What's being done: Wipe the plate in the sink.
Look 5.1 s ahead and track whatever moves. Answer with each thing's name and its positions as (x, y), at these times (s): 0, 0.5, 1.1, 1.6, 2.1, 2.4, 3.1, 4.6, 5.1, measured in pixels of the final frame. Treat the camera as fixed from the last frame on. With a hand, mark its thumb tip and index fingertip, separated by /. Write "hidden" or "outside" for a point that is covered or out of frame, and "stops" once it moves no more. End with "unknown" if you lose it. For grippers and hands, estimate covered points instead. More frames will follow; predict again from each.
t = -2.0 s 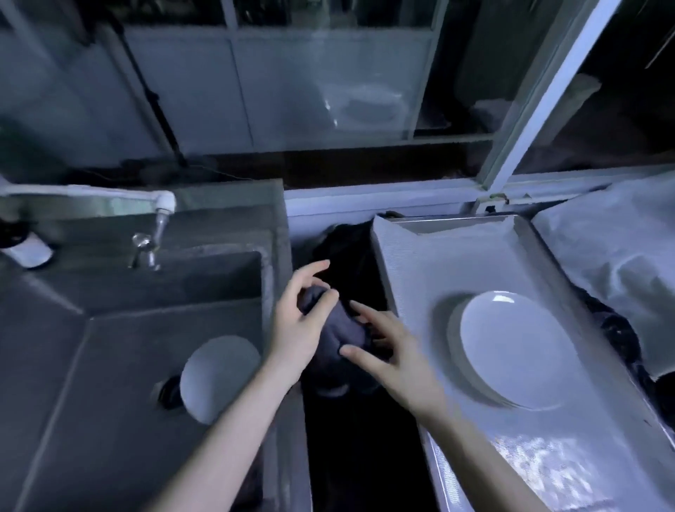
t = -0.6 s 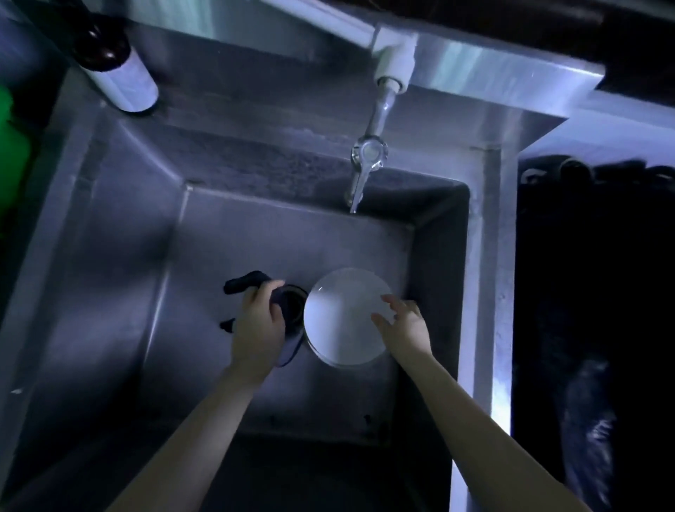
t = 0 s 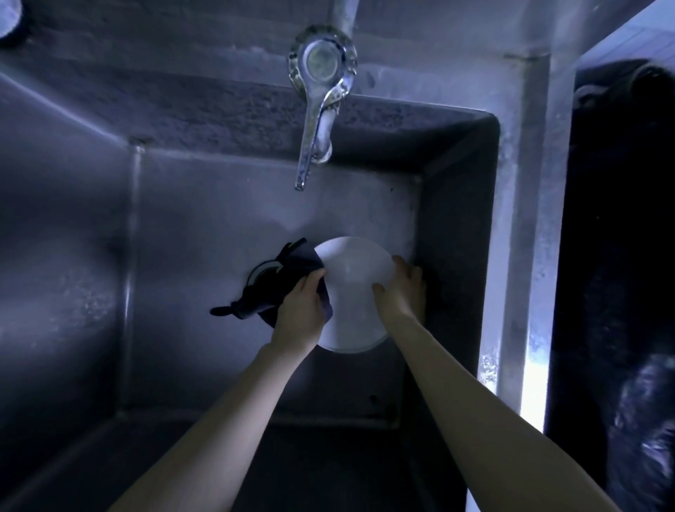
dark gray and yellow cloth: (280, 283) (277, 281) (213, 333) outside hidden hidden hidden hidden hidden
white round plate: (353, 293) (352, 297) (333, 339) outside hidden hidden hidden hidden hidden
left hand: (315, 296)/(321, 271) (308, 290)/(307, 272) (188, 390)/(229, 316) outside unknown
right hand: (379, 282)/(393, 259) (385, 277)/(381, 270) (396, 338)/(397, 310) outside unknown

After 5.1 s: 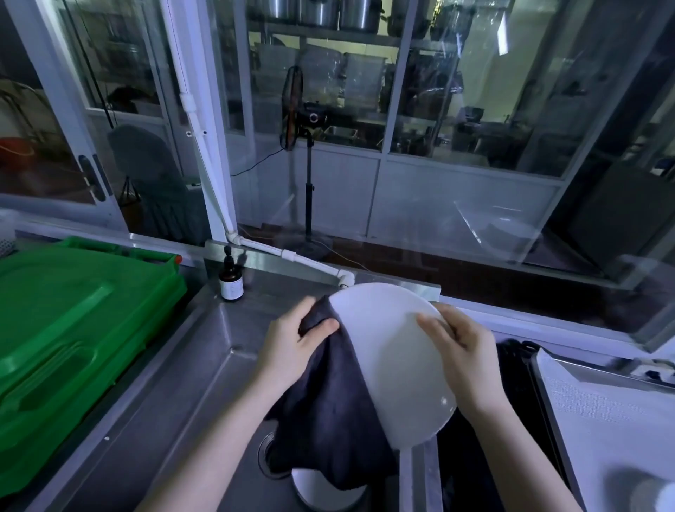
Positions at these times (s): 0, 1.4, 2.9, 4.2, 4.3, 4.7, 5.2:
dark gray and yellow cloth: (332, 401) (338, 413) (324, 406) (306, 409) (307, 408) (329, 418) (330, 421)
white round plate: (380, 364) (376, 370) (390, 391) (367, 398) (367, 394) (352, 358) (349, 332)
left hand: (334, 320)/(327, 315) (334, 323)/(324, 301) (367, 333)/(371, 306) (355, 341)/(363, 313) (345, 337)/(350, 312) (304, 323)/(301, 330) (298, 332)/(299, 326)
right hand: (423, 315)/(415, 319) (402, 311)/(414, 338) (389, 321)/(382, 316) (356, 329)/(365, 335) (359, 325)/(367, 338) (389, 324)/(389, 325) (401, 308)/(392, 317)

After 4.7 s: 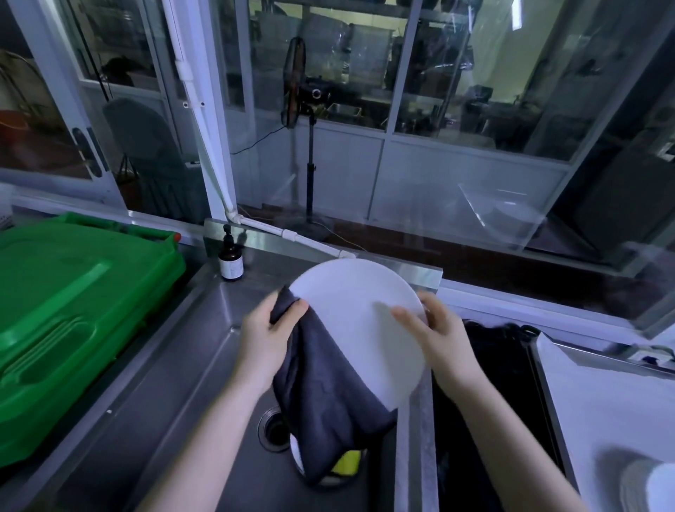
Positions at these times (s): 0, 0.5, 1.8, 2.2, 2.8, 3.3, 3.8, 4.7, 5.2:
dark gray and yellow cloth: (329, 396) (330, 399) (302, 362) (288, 345) (299, 369) (321, 324) (331, 319) (334, 354) (336, 320)
white round plate: (353, 338) (350, 312) (329, 306) (345, 318) (349, 323) (358, 292) (357, 291) (363, 321) (375, 304)
left hand: (304, 302)/(302, 309) (298, 311)/(299, 305) (297, 278)/(284, 243) (327, 286)/(335, 238) (314, 285)/(321, 245) (367, 344)/(376, 302) (377, 335)/(387, 291) (363, 285)/(386, 251) (365, 331)/(379, 291)
right hand: (392, 304)/(391, 305) (404, 288)/(394, 298) (337, 329)/(348, 350) (360, 316)/(348, 314) (376, 325)/(361, 316) (398, 291)/(374, 282) (397, 288)/(375, 280) (385, 316)/(368, 314) (409, 303)/(389, 295)

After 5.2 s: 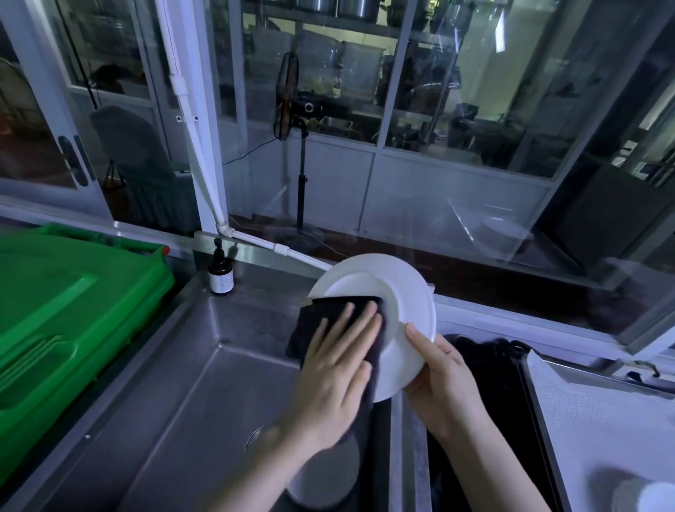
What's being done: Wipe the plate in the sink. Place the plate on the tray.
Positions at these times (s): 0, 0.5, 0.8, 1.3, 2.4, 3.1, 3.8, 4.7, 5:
dark gray and yellow cloth: (332, 343) (333, 373) (325, 367) (302, 405) (236, 402) (302, 434) outside outside outside
white round plate: (371, 327) (365, 330) (377, 324) (372, 327) (299, 329) (357, 353) outside outside outside
left hand: (362, 355)/(376, 313) (373, 344)/(385, 302) (360, 344)/(372, 304) (319, 298)/(320, 266) (256, 312)/(267, 285) (310, 356)/(311, 320) (625, 506)/(635, 454) outside outside/(674, 493)
right hand: (406, 327)/(386, 317) (399, 328)/(380, 317) (413, 318)/(391, 310) (412, 327)/(389, 316) (310, 372)/(298, 343) (419, 372)/(430, 345) outside outside outside

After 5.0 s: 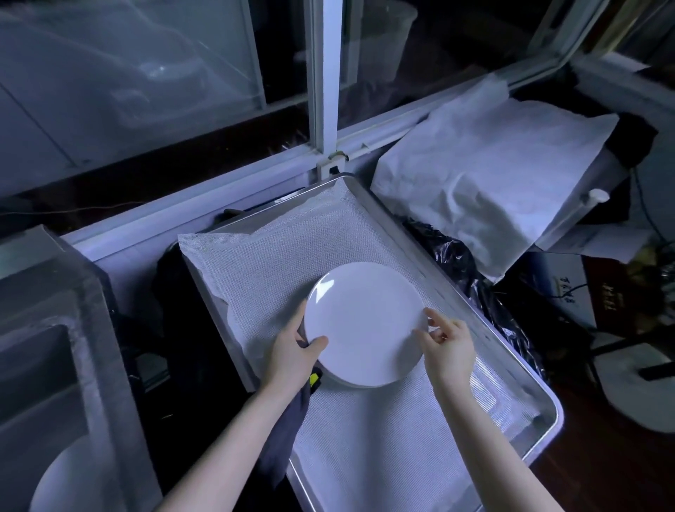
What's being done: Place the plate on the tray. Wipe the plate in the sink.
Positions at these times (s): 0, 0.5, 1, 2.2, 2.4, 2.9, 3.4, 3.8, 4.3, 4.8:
dark gray and yellow cloth: (289, 422) (241, 435) outside outside outside (45, 497) (43, 499) (27, 511) outside outside
white round plate: (366, 323) (338, 324) stops
white round plate: (65, 480) (65, 480) (65, 480) (65, 480) (65, 480) (80, 489) (77, 488) (63, 494) outside outside
left hand: (325, 337)/(313, 290) (253, 335)/(225, 301) outside outside outside (44, 497)/(48, 490) (38, 501)/(43, 495) outside outside outside
right hand: (420, 333)/(422, 311) (311, 353)/(305, 336) outside outside/(11, 466) (38, 473)/(55, 441) (99, 461)/(114, 424) (99, 454)/(108, 433) (83, 452)/(90, 450) outside outside

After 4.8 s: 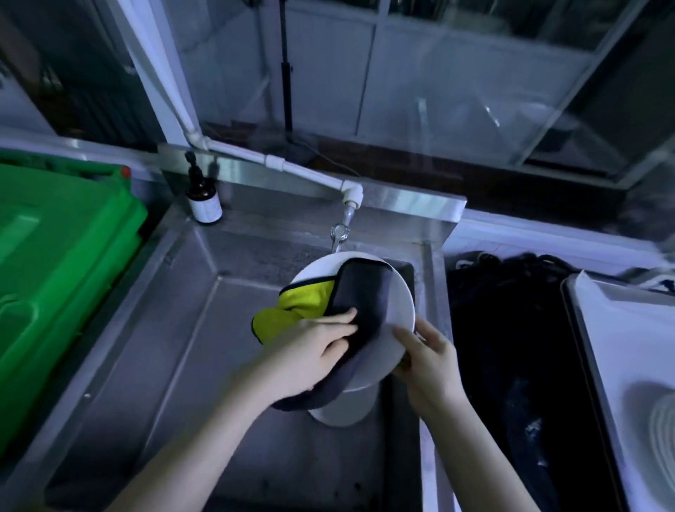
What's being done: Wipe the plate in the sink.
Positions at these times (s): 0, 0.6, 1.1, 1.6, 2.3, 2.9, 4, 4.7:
dark gray and yellow cloth: (327, 322) (381, 320) (385, 364) (411, 343) (386, 373) (354, 378) (353, 374) (355, 394)
white round plate: (353, 321) (419, 271) (422, 281) (434, 292) (423, 299) (411, 331) (408, 321) (416, 343)
left hand: (346, 341)/(367, 325) (422, 308)/(421, 258) (436, 289)/(444, 219) (476, 307)/(495, 241) (437, 258)/(416, 181) (401, 287)/(390, 261) (383, 283)/(389, 240) (387, 311)/(394, 247)
right hand: (389, 330)/(384, 315) (504, 306)/(498, 280) (517, 319)/(513, 288) (511, 324)/(500, 297) (532, 324)/(505, 281) (460, 270)/(505, 315) (453, 273)/(458, 267) (450, 272)/(455, 289)

